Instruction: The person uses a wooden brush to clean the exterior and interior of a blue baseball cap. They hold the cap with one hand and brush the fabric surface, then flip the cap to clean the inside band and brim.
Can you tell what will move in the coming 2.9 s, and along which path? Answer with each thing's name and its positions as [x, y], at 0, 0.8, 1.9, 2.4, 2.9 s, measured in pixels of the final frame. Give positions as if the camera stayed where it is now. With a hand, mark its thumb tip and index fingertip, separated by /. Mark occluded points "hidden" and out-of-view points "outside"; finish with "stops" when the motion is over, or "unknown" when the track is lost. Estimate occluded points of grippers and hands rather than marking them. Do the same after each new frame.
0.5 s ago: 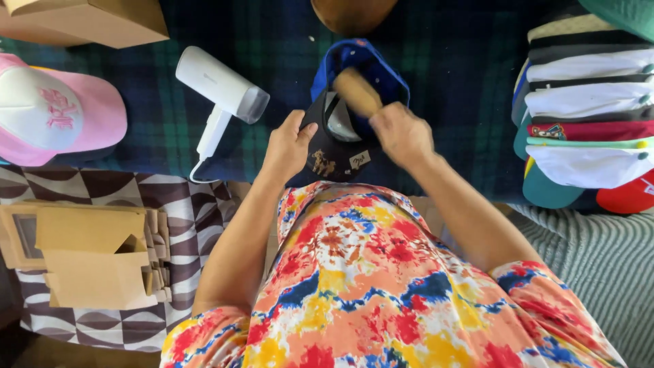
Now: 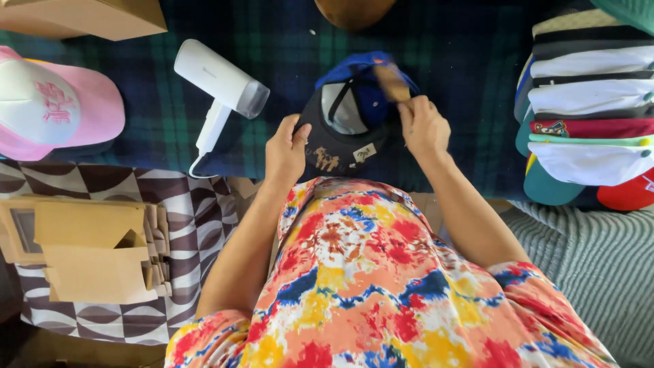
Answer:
wooden brush: [393, 86] [352, 117] [367, 132] [347, 126] [396, 90]
left hand: [307, 126]/[302, 115] [332, 142]/[323, 134] [325, 142]/[323, 141] [328, 135]/[324, 134] [323, 101]/[315, 109]
right hand: [399, 107]/[415, 108] [368, 137]/[369, 116] [386, 143]/[384, 140] [357, 142]/[352, 127] [410, 112]/[416, 106]

